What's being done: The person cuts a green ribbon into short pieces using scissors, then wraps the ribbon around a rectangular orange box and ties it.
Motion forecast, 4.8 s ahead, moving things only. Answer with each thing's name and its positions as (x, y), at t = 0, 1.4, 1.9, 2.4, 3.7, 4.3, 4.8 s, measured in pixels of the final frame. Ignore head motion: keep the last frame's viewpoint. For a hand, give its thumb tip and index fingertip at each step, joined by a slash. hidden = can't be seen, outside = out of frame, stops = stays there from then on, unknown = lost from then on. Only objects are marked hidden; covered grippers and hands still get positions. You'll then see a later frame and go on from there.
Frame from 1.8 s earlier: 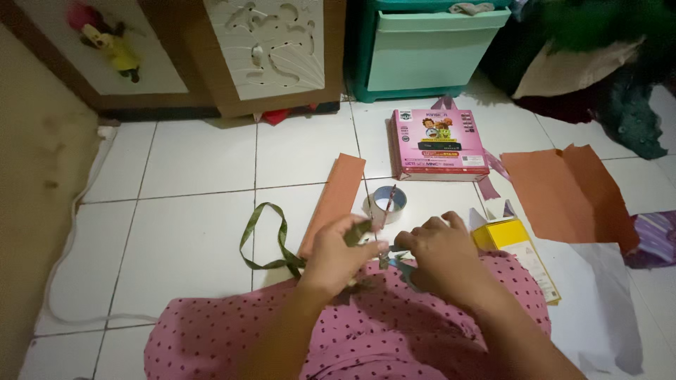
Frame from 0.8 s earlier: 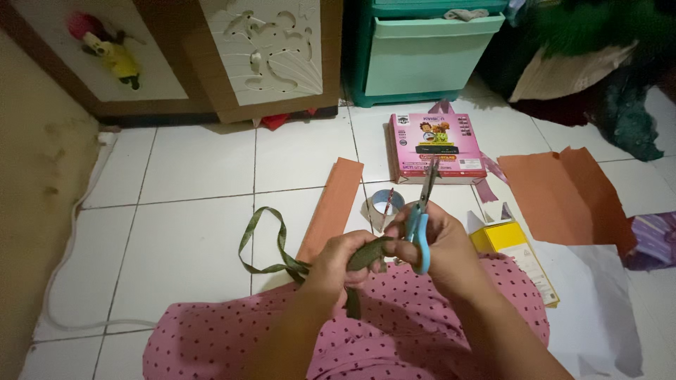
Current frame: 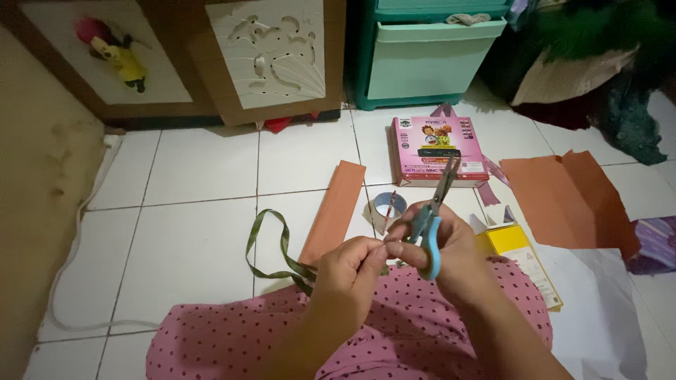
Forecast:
green ribbon: (289, 266) (290, 267) (290, 267) (290, 267) (286, 262) (290, 264) (281, 248)
blue-handled scissors: (433, 216) (426, 220) (432, 217) (426, 219) (403, 251) (417, 215) (379, 232)
left hand: (384, 250)/(389, 258) (388, 257)/(389, 267) (384, 259)/(386, 266) (377, 248)/(387, 260) (356, 240)/(359, 242) (359, 230)/(370, 257) (360, 226)/(343, 211)
right hand: (397, 250)/(406, 219) (398, 256)/(398, 213) (398, 246)/(408, 220) (393, 251)/(402, 217) (421, 263)/(415, 230) (382, 240)/(396, 212) (375, 251)/(391, 218)

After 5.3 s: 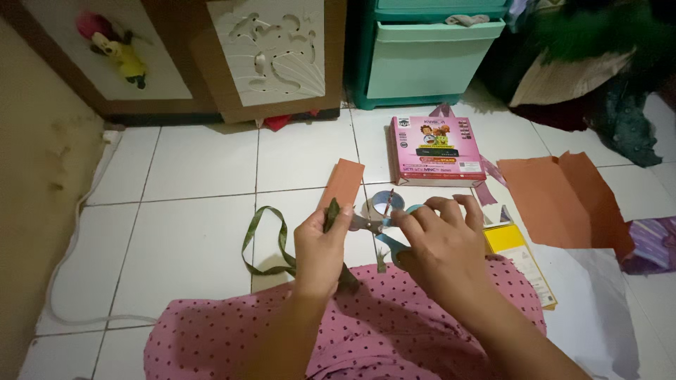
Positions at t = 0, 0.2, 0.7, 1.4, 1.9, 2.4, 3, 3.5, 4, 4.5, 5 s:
green ribbon: (285, 258) (266, 263) (274, 265) (316, 261) (285, 254) (286, 257) (286, 259) (340, 262) (318, 218) (273, 170) (278, 139)
blue-handled scissors: (384, 230) (387, 236) (386, 245) (378, 342) (385, 338) stops
left hand: (348, 207)/(354, 217) (312, 204)/(322, 212) (359, 232)/(353, 228) (334, 226)/(335, 209) (350, 218)/(357, 236) (364, 225)/(355, 215) (355, 227)/(355, 224) (340, 220)/(343, 214) (283, 247)/(285, 242) (287, 178)/(284, 167) (285, 152)/(290, 138)
right hand: (407, 248)/(397, 215) (408, 262)/(403, 223) (410, 265)/(391, 225) (404, 348)/(407, 342) (381, 239)/(384, 228) (374, 217)/(371, 218) (370, 223)/(366, 221) (357, 226)/(358, 208) (479, 155)/(470, 161) (389, 210)/(394, 179) (371, 183)/(362, 168)

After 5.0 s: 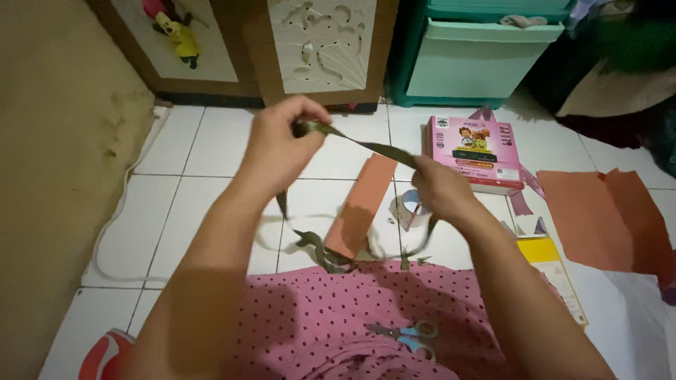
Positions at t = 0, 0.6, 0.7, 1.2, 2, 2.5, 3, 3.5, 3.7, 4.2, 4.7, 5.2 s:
green ribbon: (322, 129) (338, 162) (342, 167) (374, 220) (376, 234) (365, 218) (334, 235) (373, 224) (372, 222) (369, 257) (382, 197) (407, 210)
left hand: (330, 143)/(337, 129) (181, 117)/(185, 91) (181, 145)/(183, 120) (373, 215)/(363, 198) (359, 229)/(359, 238) (335, 217)/(330, 237) (286, 188)/(300, 194) (351, 211)/(347, 217) (353, 211)/(347, 218) (380, 207)/(388, 213) (338, 220)/(334, 234) (276, 240)/(269, 252)
right hand: (407, 183)/(399, 167) (448, 185)/(446, 191) (459, 176)/(459, 186) (385, 213)/(382, 213) (426, 232)/(426, 231) (454, 193)/(456, 192) (431, 192)/(432, 187) (390, 212)/(389, 210) (396, 211)/(385, 207) (388, 209)/(388, 205) (513, 135)/(518, 131) (606, 172)/(606, 173)

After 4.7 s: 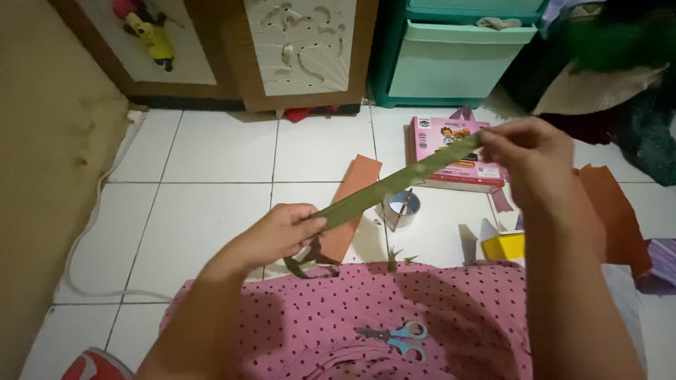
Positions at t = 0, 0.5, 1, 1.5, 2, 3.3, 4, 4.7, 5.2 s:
green ribbon: (364, 198) (390, 210) (340, 256) (356, 231) (370, 220) (370, 281) (363, 277) (361, 271) (360, 269)
blue-handled scissors: (395, 337) (395, 337) (395, 337) (395, 337) (395, 337) (395, 337) (395, 337) (387, 339) (380, 335)
left hand: (322, 224)/(318, 238) (260, 246)/(252, 258) (327, 245)/(327, 251) (319, 242)/(316, 251) (279, 198)/(275, 194) (318, 211)/(313, 186) (352, 223)/(356, 215) (338, 208)/(340, 218) (331, 205)/(334, 211)
right hand: (487, 134)/(491, 130) (577, 166)/(577, 167) (366, 244)/(356, 210) (382, 223)/(389, 233) (398, 226)/(400, 234) (355, 260)/(351, 249) (362, 229)/(360, 229) (406, 358)/(397, 315) (386, 346)/(380, 328)

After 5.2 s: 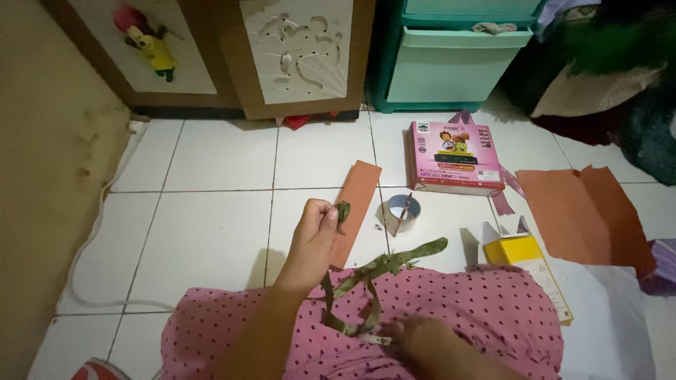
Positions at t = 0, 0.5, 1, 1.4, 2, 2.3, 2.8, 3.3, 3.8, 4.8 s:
green ribbon: (362, 274) (355, 272) (346, 279) (347, 284) (347, 295) (346, 295) (353, 273) (366, 271) (369, 265) (378, 263)
blue-handled scissors: (384, 340) (469, 275) (384, 264) (384, 259) (389, 266) (389, 268) (405, 227) (410, 218) (413, 216) (418, 206)
left hand: (333, 210)/(336, 216) (327, 208)/(334, 213) (345, 210)/(353, 221) (342, 211)/(350, 221) (366, 235)/(366, 259) (366, 246)/(369, 267) (348, 235)/(352, 228) (362, 238)/(355, 227) (365, 233)/(360, 223) (368, 236)/(373, 242)
right hand: (390, 352)/(384, 333) (473, 297)/(466, 273) (391, 275)/(365, 288) (387, 262)/(366, 283) (403, 276)/(373, 291) (404, 304)/(383, 298) (373, 251)/(382, 218) (380, 235)/(391, 216) (376, 232)/(393, 210) (386, 240)/(389, 204)

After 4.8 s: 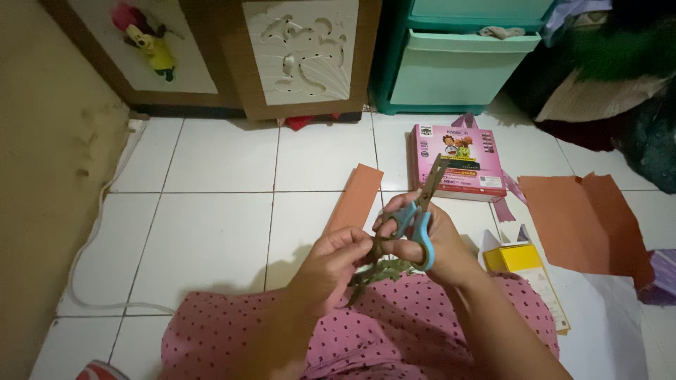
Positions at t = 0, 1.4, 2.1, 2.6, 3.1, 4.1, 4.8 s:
blue-handled scissors: (420, 213) (428, 224) (427, 221) (426, 221) (440, 213) (382, 255) (379, 254)
left hand: (368, 241)/(373, 248) (372, 250)/(366, 252) (369, 249)/(362, 231) (371, 249)/(380, 241) (367, 237)/(369, 240) (353, 231)/(359, 233) (351, 232)/(358, 235)
right hand: (387, 247)/(390, 210) (387, 247)/(400, 217) (386, 245)/(401, 213) (385, 248)/(399, 215) (391, 235)/(407, 212) (365, 290)/(392, 261) (364, 289)/(388, 260)

